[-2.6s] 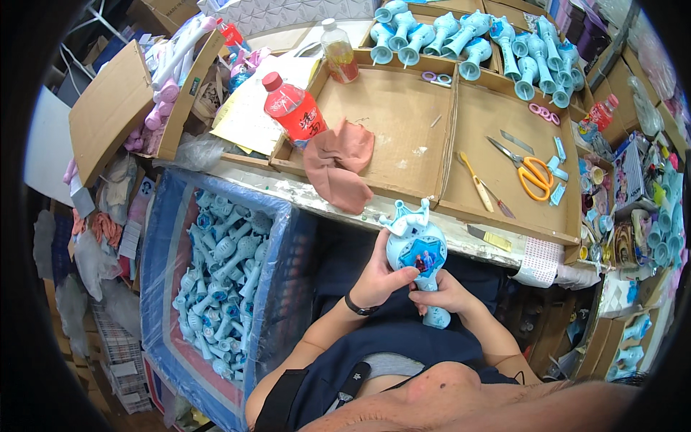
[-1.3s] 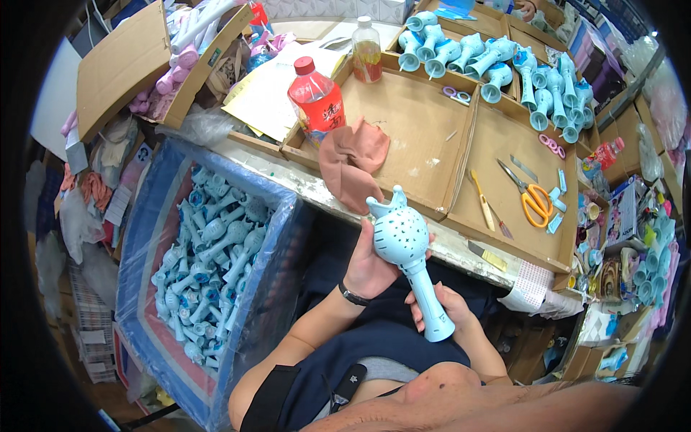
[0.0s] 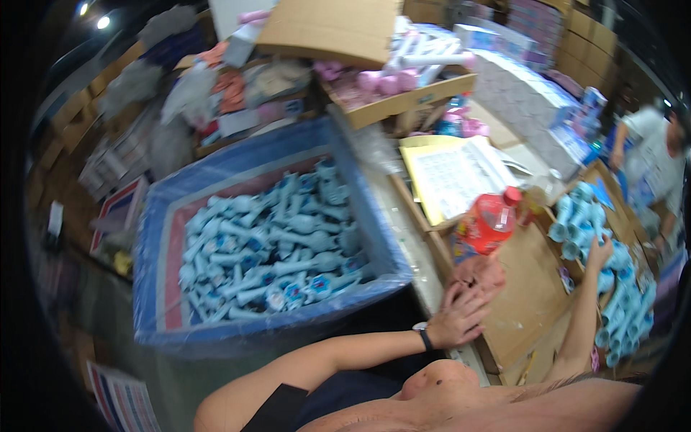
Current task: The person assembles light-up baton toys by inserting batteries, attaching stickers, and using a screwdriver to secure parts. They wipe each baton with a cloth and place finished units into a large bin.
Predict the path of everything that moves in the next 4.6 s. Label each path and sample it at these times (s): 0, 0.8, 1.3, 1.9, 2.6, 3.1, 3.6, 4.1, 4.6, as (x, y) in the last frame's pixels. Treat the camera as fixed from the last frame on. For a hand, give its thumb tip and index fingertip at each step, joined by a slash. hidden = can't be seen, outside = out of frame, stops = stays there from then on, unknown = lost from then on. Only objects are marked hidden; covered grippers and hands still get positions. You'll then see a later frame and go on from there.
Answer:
pink cloth: (479, 279) (478, 293) (465, 316) (442, 313) (497, 329) (499, 335) (496, 330) (497, 335) (480, 371)
left hand: (481, 328)/(488, 308) (456, 306)/(445, 283) (439, 324)/(456, 322) (411, 314)/(417, 312) (422, 247)/(465, 259) (429, 303)/(479, 317) unknown
right hand: (598, 234)/(604, 235) (494, 295)/(497, 297) (446, 339)/(456, 341) (476, 290)/(491, 285) (571, 312)/(570, 313) (553, 326)/(552, 326) (546, 329)/(545, 326) (548, 325)/(545, 325) (575, 333)/(561, 325)

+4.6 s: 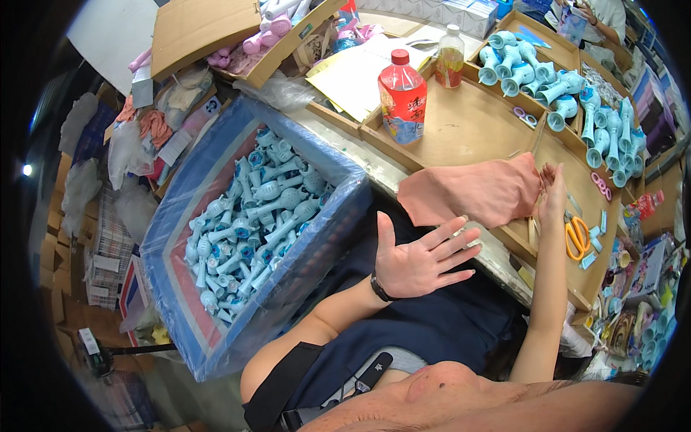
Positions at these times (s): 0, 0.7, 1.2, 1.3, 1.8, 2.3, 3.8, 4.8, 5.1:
pink cloth: (472, 192) (472, 192) (472, 192) (472, 192) (472, 192) (479, 237) (386, 233) (371, 220) (261, 190)
right hand: (563, 163)/(546, 163) (589, 178)/(561, 148) (595, 179)/(556, 144) (594, 179)/(555, 145) (562, 187)/(555, 179) (497, 265)/(502, 259) (342, 251)/(340, 233) (398, 162)/(408, 144) (389, 107)/(430, 81)

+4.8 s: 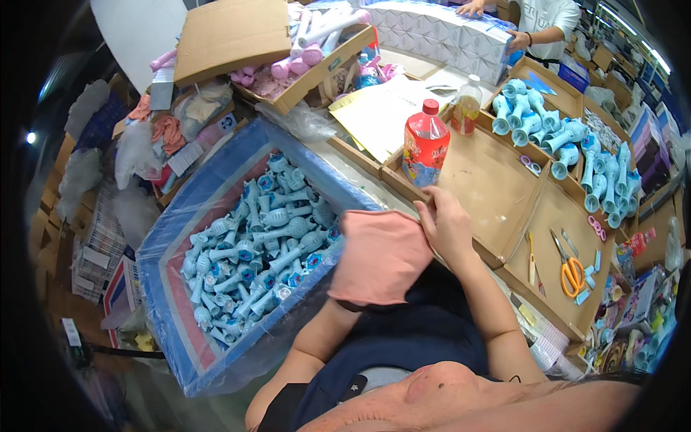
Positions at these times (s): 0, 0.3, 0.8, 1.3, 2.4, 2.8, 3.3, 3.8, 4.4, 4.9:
pink cloth: (379, 256) (268, 215) (290, 224) (295, 219) (254, 252) (256, 237) (269, 240) (340, 234) (345, 259) (352, 266)
red-labeled plastic bottle: (425, 145) (426, 138) (341, 149) (348, 148) (431, 147) stops
light blue crown baton toy: hidden hidden hidden hidden (330, 257) (326, 257) (329, 215) (379, 245) (377, 226) (389, 247)
left hand: (403, 248)/(411, 222) (271, 207)/(267, 203) (283, 201)/(291, 196) (264, 201)/(286, 196) (228, 229)/(237, 214) (226, 223)/(244, 200) (278, 210)/(293, 196) (347, 207)/(368, 209) (348, 215)/(380, 214) (357, 222)/(403, 226)
right hand: (419, 205)/(429, 189) (409, 151)/(449, 128) (346, 160)/(324, 153) (352, 155)/(329, 146) (353, 233)/(345, 231) (346, 231)/(344, 227) (355, 264)/(368, 248) (391, 294)/(403, 283) (392, 284)/(404, 272) (406, 301)/(400, 302)

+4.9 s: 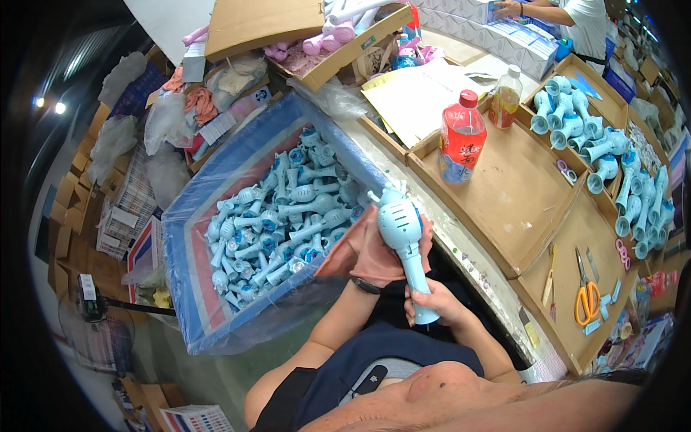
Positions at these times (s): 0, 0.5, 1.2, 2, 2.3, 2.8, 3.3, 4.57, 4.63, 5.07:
pink cloth: (365, 251) (384, 236) (383, 249) (393, 276) (392, 277) (388, 283) (382, 261) (387, 268) (390, 272) (395, 276)
light blue crown baton toy: (404, 238) (423, 267) (421, 278) (443, 296) (438, 303) (433, 292) (422, 287) (401, 235) (404, 235) (431, 247)
left hand: (375, 207)/(420, 217) (419, 233)/(428, 223) (405, 231)/(404, 234) (444, 288)/(457, 260) (439, 281)/(459, 265) (416, 268)/(432, 267) (365, 228)/(413, 228) (377, 236)/(421, 236) (382, 238)/(423, 239) (432, 282)/(430, 282)
right hand: (411, 296)/(406, 295) (436, 315)/(455, 308) (441, 322)/(461, 314) (430, 291)/(435, 279) (432, 287)/(430, 285) (432, 294)/(438, 282) (432, 297)/(440, 284) (440, 287)/(412, 308) (430, 293)/(411, 301) (465, 242)/(470, 211)

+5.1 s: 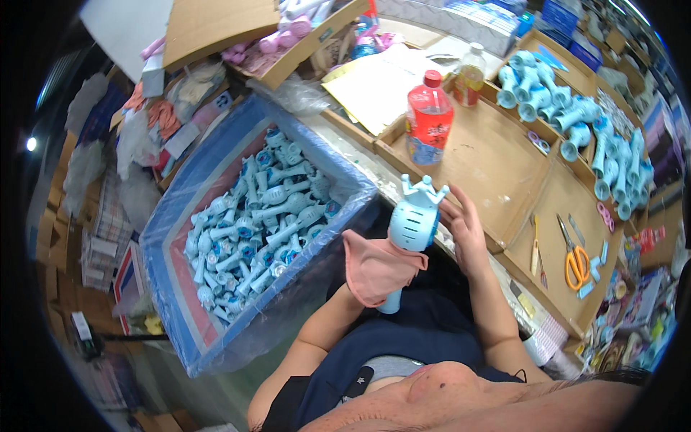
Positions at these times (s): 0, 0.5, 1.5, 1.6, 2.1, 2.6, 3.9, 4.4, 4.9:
pink cloth: (379, 267) (397, 264) (393, 280) (391, 278) (387, 275) (383, 270) (382, 273) (374, 274) (373, 270)
light blue crown baton toy: (410, 232) (423, 233) (436, 229) (435, 231) (432, 228) (412, 230) stops
left hand: (417, 267)/(415, 268) (439, 265)/(434, 263) (406, 253)/(435, 276) (409, 248)/(436, 275) (415, 241)/(434, 262) (409, 238)/(415, 247) (424, 257)/(419, 261) (408, 254)/(410, 257) (418, 263)/(419, 256)
right hand: (445, 222)/(446, 191) (438, 184)/(448, 165) (481, 190)/(439, 154) (479, 191)/(440, 157) (462, 206)/(452, 174) (425, 235)/(433, 221) (424, 232)/(436, 220) (431, 236)/(437, 228) (427, 256)/(438, 251)

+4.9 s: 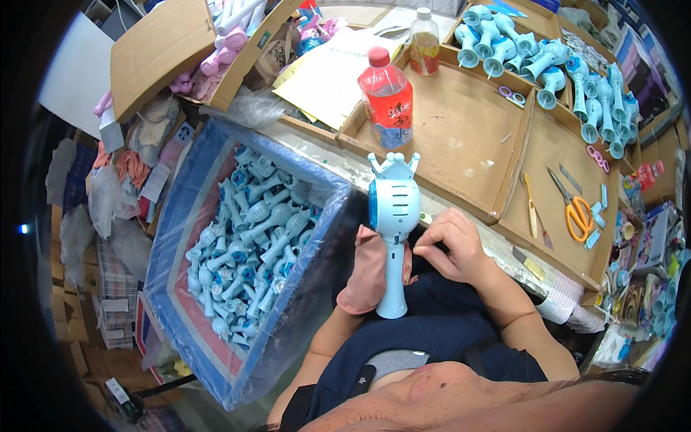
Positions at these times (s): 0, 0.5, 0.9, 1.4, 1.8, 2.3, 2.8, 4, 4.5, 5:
pink cloth: (365, 273) (367, 276) (367, 278) (369, 274) (373, 256) (270, 306) (226, 279) (223, 283) (266, 265) (295, 244)
light blue crown baton toy: (394, 221) (393, 222) (394, 224) (385, 218) (439, 184) (535, 38) hidden hidden hidden hidden
light blue crown baton toy: hidden hidden hidden hidden hidden hidden hidden (237, 207) (328, 231) (348, 217)
left hand: (409, 256)/(409, 247) (403, 249)/(404, 250) (410, 257)/(407, 255) (409, 252)/(404, 250) (367, 231)/(388, 213) (223, 296)/(254, 269) (192, 275)/(214, 247) (202, 280)/(202, 261) (263, 234)/(291, 211) (330, 217)/(334, 206)
right hand: (416, 249)/(426, 241) (414, 230)/(421, 222) (415, 230)/(422, 223) (411, 253)/(421, 236) (484, 256)/(468, 228) (530, 43)/(533, 52) (501, 91)/(499, 88) (252, 184)/(253, 151) (373, 279)/(380, 257) (368, 264)/(378, 253)

